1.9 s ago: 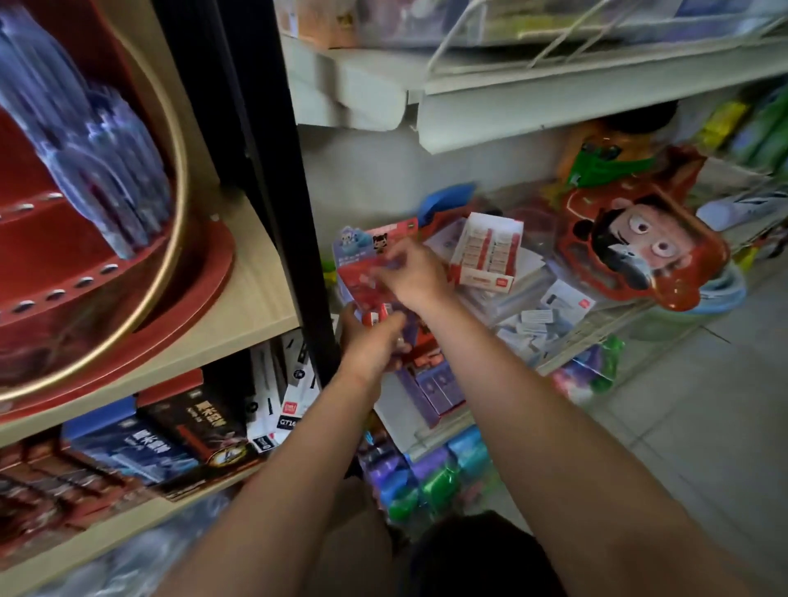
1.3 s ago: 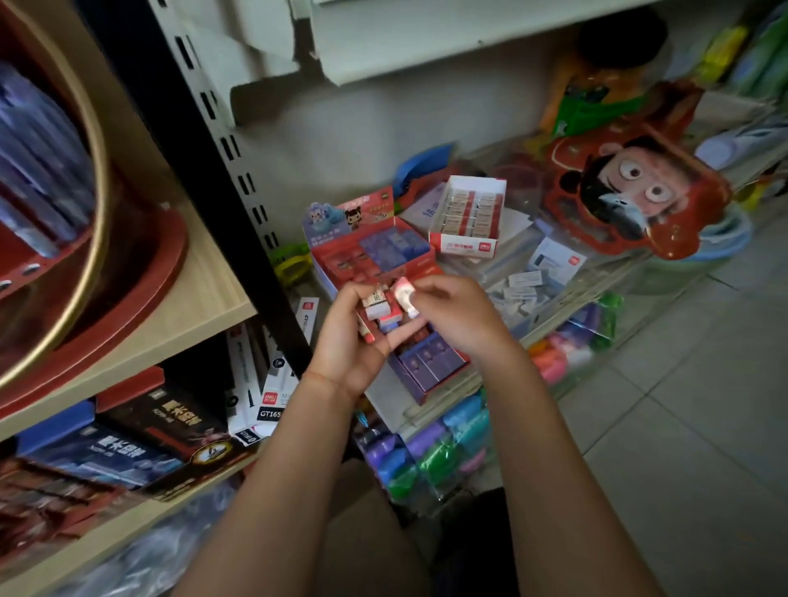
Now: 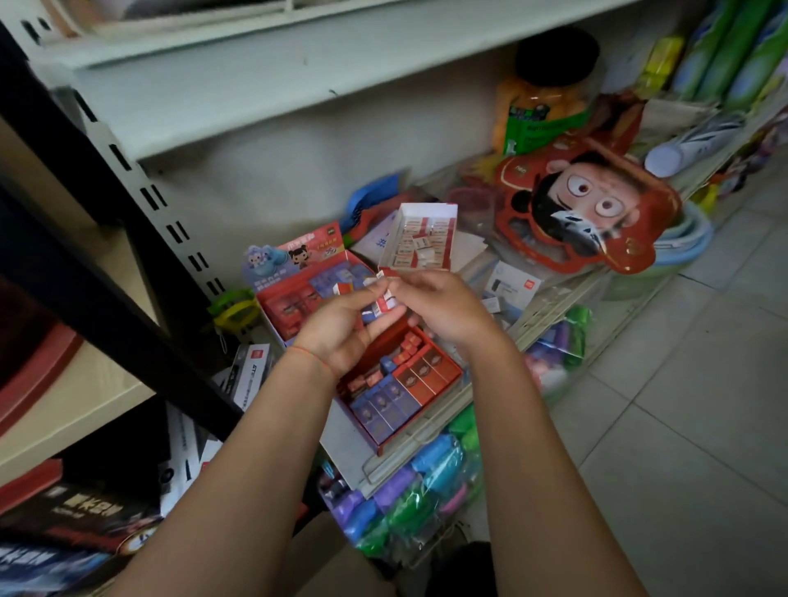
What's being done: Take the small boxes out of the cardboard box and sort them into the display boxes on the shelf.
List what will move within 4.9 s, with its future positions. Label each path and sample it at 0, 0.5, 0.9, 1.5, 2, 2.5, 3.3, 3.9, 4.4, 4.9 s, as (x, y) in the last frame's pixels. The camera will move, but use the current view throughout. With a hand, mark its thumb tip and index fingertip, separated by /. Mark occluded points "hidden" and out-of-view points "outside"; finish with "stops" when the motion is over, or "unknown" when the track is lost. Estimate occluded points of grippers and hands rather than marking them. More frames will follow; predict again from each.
small red and white eraser: (385, 295) (415, 258) hidden hidden hidden hidden hidden hidden hidden hidden
small red and white eraser: hidden (384, 300) (387, 285) (428, 254) hidden hidden hidden hidden hidden hidden
small purple eraser: hidden hidden (369, 292) (379, 290) (419, 351) (402, 366) (402, 324) hidden hidden hidden
left hand: (387, 284)/(399, 280) (388, 296)/(396, 284) (385, 281)/(390, 280) (385, 291)/(402, 284) (358, 309)/(373, 314) (359, 356)/(360, 347) (343, 365)/(354, 355) (363, 343)/(366, 338) (337, 324)/(302, 299) (338, 340)/(305, 311)
right hand: (394, 285)/(386, 287) (417, 255)/(419, 266) (419, 259)/(412, 270) (425, 265)/(425, 253) (417, 285)/(408, 282) (400, 373)/(401, 360) (394, 329)/(413, 320) (397, 315)/(405, 323) (335, 281)/(336, 267) (316, 285)/(333, 295)

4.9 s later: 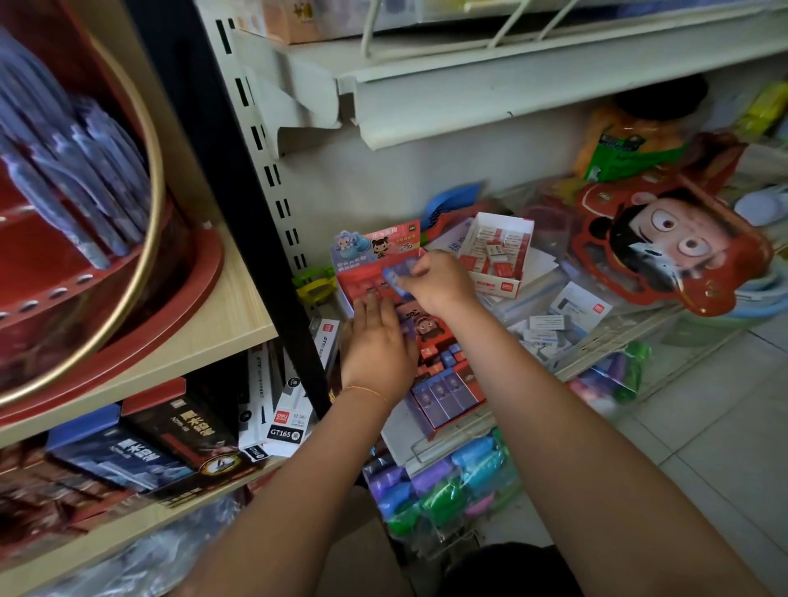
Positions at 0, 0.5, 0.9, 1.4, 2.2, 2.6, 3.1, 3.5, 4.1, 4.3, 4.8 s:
small red and white eraser: hidden hidden hidden hidden hidden (464, 280) (504, 269) stops
left hand: (408, 327)/(381, 296) (399, 326)/(387, 291) (397, 325)/(389, 299) (400, 325)/(389, 295) (406, 319)/(393, 291) (423, 327)/(410, 288) (451, 311)/(427, 274) (446, 299)/(427, 266) (436, 290)/(429, 272) (455, 308)/(430, 265) (424, 371)/(421, 366)
right hand: (396, 274)/(408, 286) (401, 266)/(417, 290) (410, 278)/(405, 272) (411, 270)/(419, 277) (433, 283)/(425, 277) (482, 282)/(463, 274) (492, 299)/(475, 297) (497, 288)/(480, 286) (489, 290)/(470, 288) (488, 291)/(468, 290) (440, 367)/(430, 353)

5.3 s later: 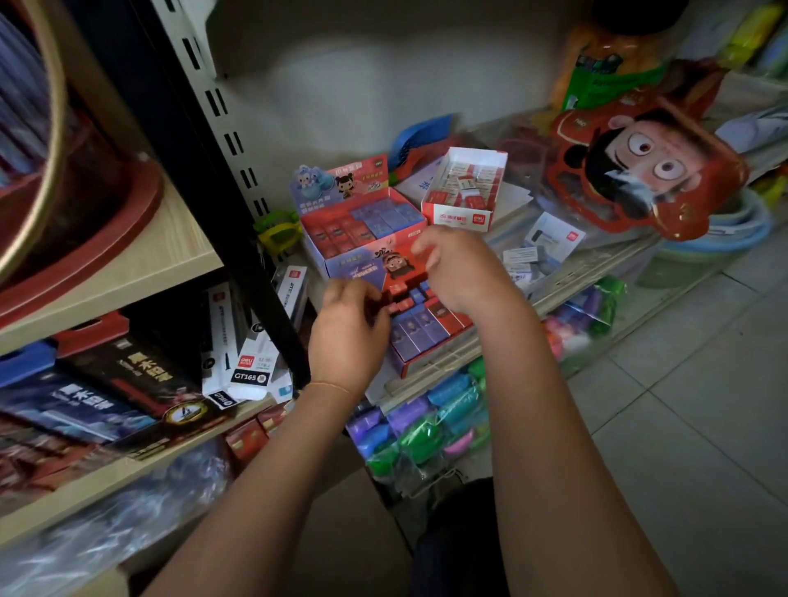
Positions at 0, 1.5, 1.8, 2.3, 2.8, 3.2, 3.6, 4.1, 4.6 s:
left hand: (382, 308)/(372, 300) (358, 339)/(351, 304) (369, 327)/(371, 294) (398, 316)/(402, 295) (380, 310)/(388, 304) (392, 293)/(398, 278) (383, 292)/(381, 275) (383, 319)/(384, 309) (384, 304)/(379, 299)
right hand: (442, 263)/(414, 249) (374, 320)/(371, 305) (388, 282)/(382, 281) (427, 275)/(428, 271) (430, 286)/(413, 281) (424, 287)/(404, 281) (421, 286)/(403, 286) (462, 263)/(445, 261) (433, 289)/(406, 291)

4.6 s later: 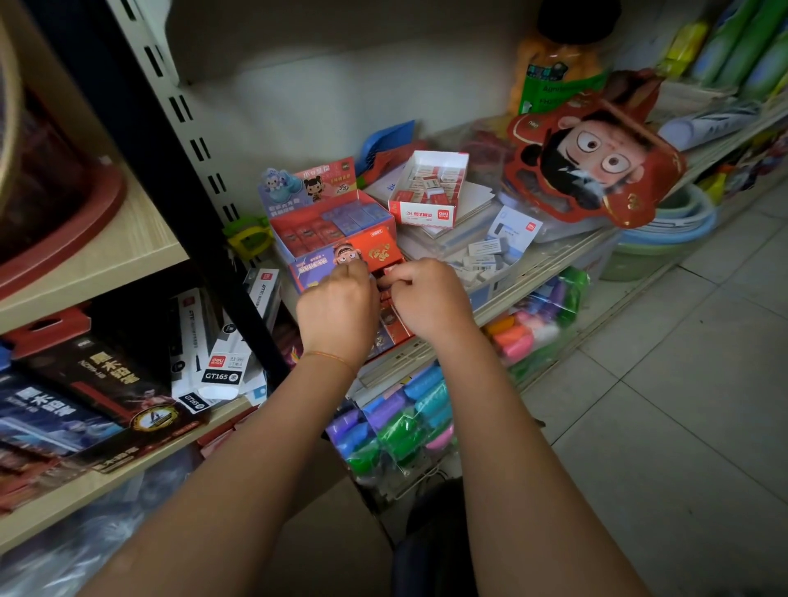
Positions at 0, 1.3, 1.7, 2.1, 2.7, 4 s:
left hand: (355, 298)/(350, 293) (380, 323)/(377, 297) (372, 327)/(368, 303) (370, 325)/(369, 299) (366, 286)/(389, 278) (382, 291)/(388, 264)
right hand: (401, 279)/(376, 283) (405, 279)/(406, 269) (389, 277)/(412, 271) (387, 269)/(416, 267) (388, 272)/(409, 271) (395, 283)/(391, 263)

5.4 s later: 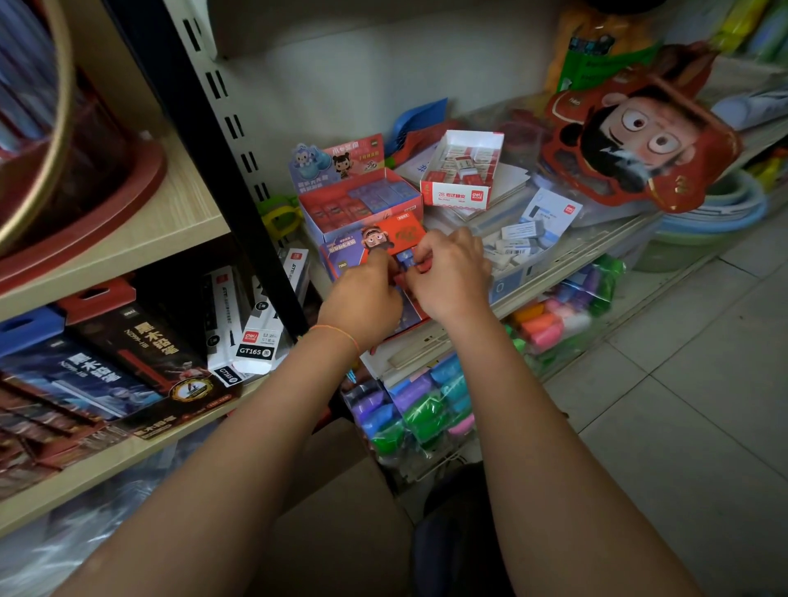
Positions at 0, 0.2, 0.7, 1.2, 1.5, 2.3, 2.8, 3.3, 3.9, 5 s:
red and purple cartoon eraser box: (384, 273) (384, 273) (384, 273) (386, 275) (388, 273) (396, 283) (404, 282) (404, 283) (392, 274) (394, 275)
small eraser with barcode sleeve: hidden hidden hidden hidden hidden hidden hidden hidden (407, 233) (431, 245)
left hand: (390, 285)/(388, 266) (404, 276)/(393, 277) (380, 274)/(387, 261) (362, 304)/(346, 293) (375, 319)/(341, 291) (381, 325)/(347, 283) (387, 331)/(349, 284) (391, 327)/(351, 287) (372, 311)/(354, 287) (391, 255)/(381, 241)
right hand: (411, 266)/(417, 258) (409, 265)/(420, 259) (417, 256)/(420, 255) (402, 274)/(382, 277) (364, 287)/(384, 298) (412, 259)/(431, 251) (385, 326)/(365, 299) (383, 329)/(359, 299) (428, 230)/(417, 222) (451, 228)/(446, 236)

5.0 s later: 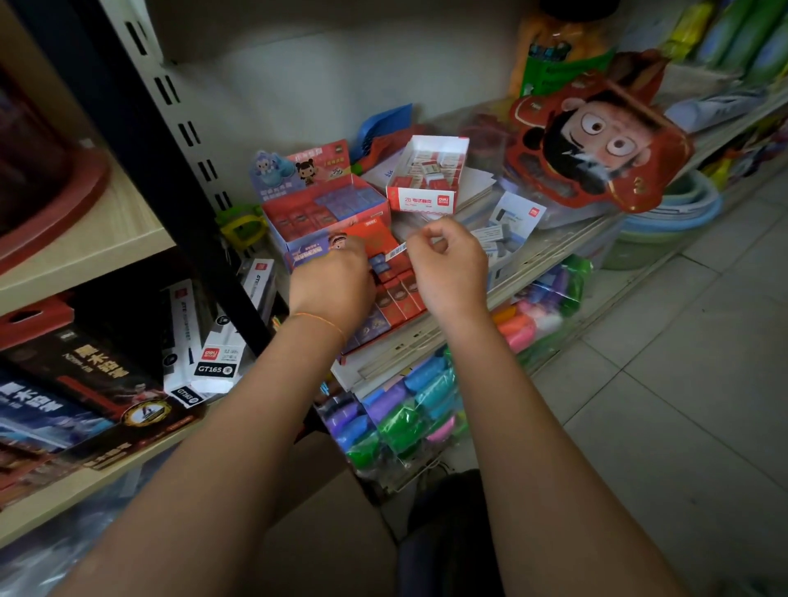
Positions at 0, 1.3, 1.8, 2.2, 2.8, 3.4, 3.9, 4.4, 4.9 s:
red and purple cartoon eraser box: (363, 286) (363, 286) (363, 286) (363, 286) (363, 286) (346, 277) (348, 282) (356, 277) (370, 278)
small eraser with barcode sleeve: (396, 251) (365, 261) hidden hidden hidden hidden hidden hidden hidden
left hand: (358, 263)/(346, 249) (352, 275)/(362, 283) (339, 241)/(368, 279) (347, 241)/(367, 279) (349, 238)/(370, 272) (316, 281)/(339, 281) (318, 306)/(315, 292) (329, 298)/(323, 280) (400, 297)/(380, 283)
right hand: (415, 234)/(411, 242) (381, 240)/(379, 246) (364, 267)/(367, 262) (423, 268)/(405, 255) (407, 274)/(396, 248) (332, 311)/(387, 231) (349, 324)/(379, 241) (346, 313)/(387, 251) (432, 267)/(411, 262)

